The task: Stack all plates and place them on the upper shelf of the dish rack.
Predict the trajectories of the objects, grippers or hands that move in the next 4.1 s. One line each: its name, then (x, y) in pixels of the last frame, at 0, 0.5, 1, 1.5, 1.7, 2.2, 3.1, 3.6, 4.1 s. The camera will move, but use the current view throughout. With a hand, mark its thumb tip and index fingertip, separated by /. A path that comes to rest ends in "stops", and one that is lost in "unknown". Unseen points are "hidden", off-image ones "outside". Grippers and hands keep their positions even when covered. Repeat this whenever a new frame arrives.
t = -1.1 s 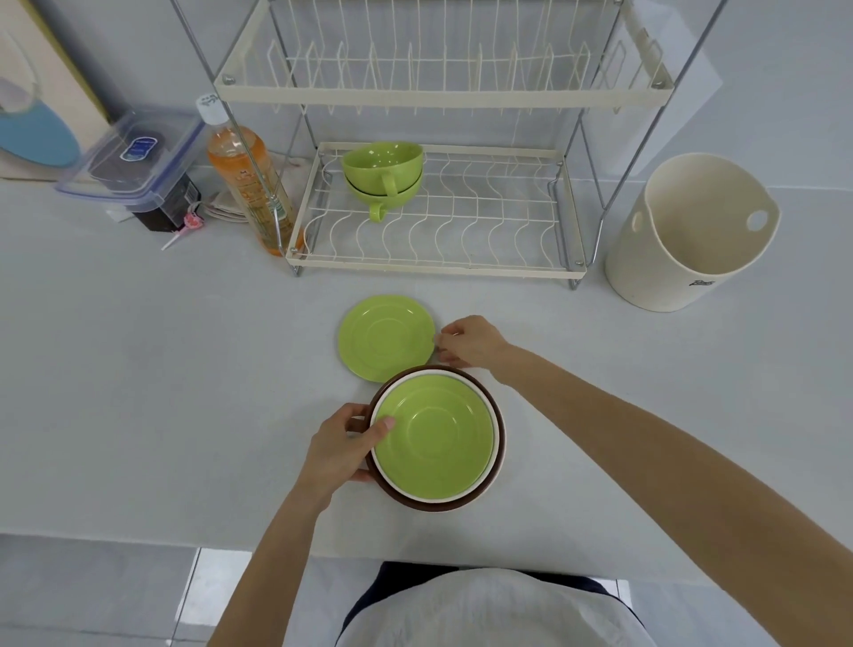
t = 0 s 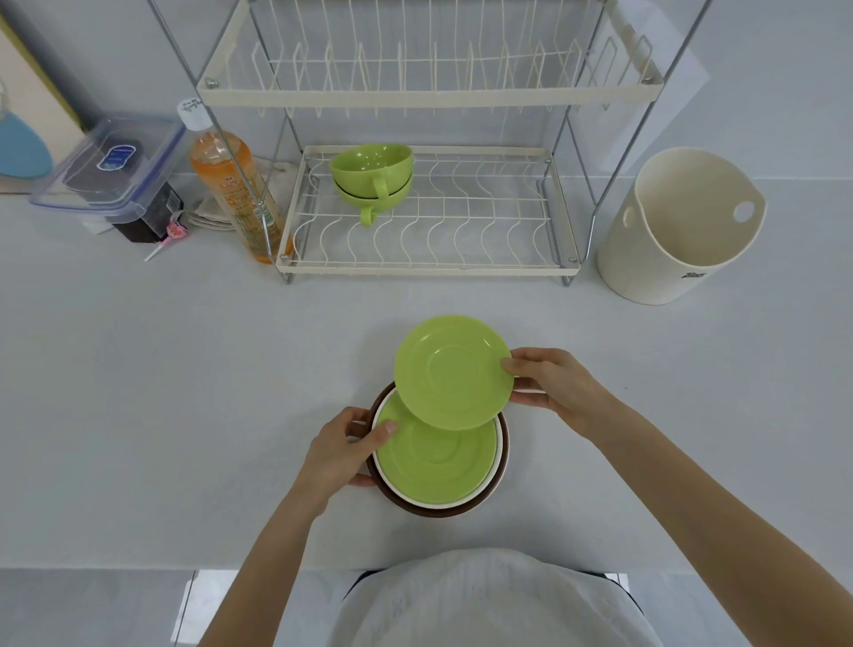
green saucer: (453, 372) (453, 429) (431, 437) (433, 436) (435, 433) (470, 373) outside outside (501, 6)
stack of brown, white and green plates: (437, 448) (437, 448) (438, 444) (438, 442) (440, 438) (477, 382) outside outside (504, 4)
left hand: (393, 417)/(381, 413) (385, 413)/(381, 411) (386, 413)/(384, 411) (397, 426)/(395, 402) (400, 426)/(393, 401) (427, 369)/(408, 340) outside outside outside
right hand: (503, 362)/(496, 363) (498, 406)/(485, 398) (473, 409)/(480, 383) (481, 425)/(481, 410) (485, 422)/(482, 407) (529, 362)/(523, 334) outside outside (562, 7)/outside

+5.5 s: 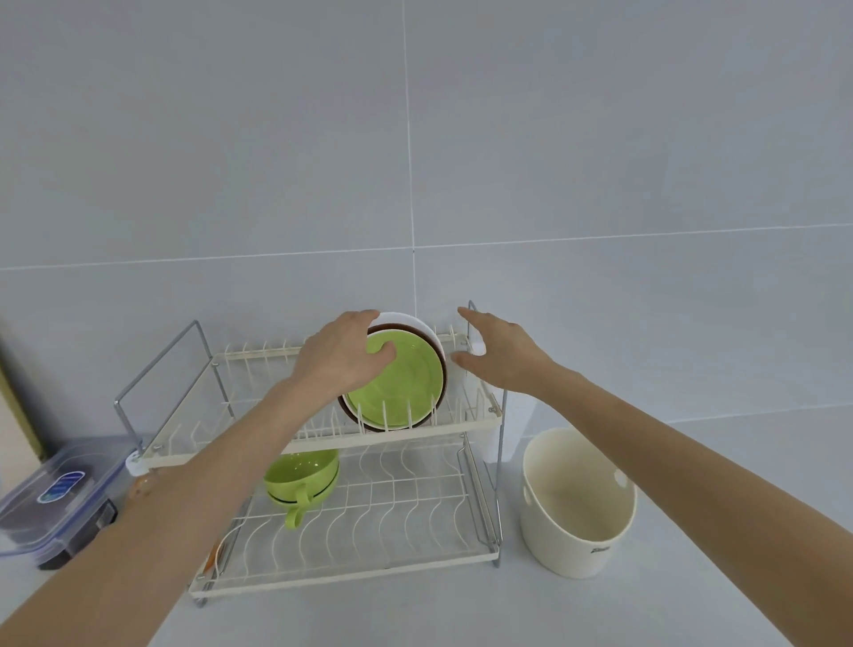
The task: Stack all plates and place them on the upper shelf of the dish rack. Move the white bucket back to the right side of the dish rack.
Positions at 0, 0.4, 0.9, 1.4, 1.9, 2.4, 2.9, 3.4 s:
white bucket: (577, 500) (577, 500) (577, 500) (577, 500) (579, 493) (602, 565) (478, 614) (421, 611)
left hand: (396, 339)/(380, 305) (497, 346)/(478, 306) (611, 401)/(588, 350) (574, 491)/(533, 442) (560, 507)/(525, 463) (557, 577)/(526, 522) (426, 636)/(408, 571) (358, 630)/(354, 574)
right hand: (455, 349)/(460, 299) (563, 365)/(563, 313) (642, 422)/(639, 374) (622, 470)/(626, 434) (625, 484)/(609, 473) (651, 555)/(666, 561) (540, 599)/(531, 602) (481, 597)/(465, 585)

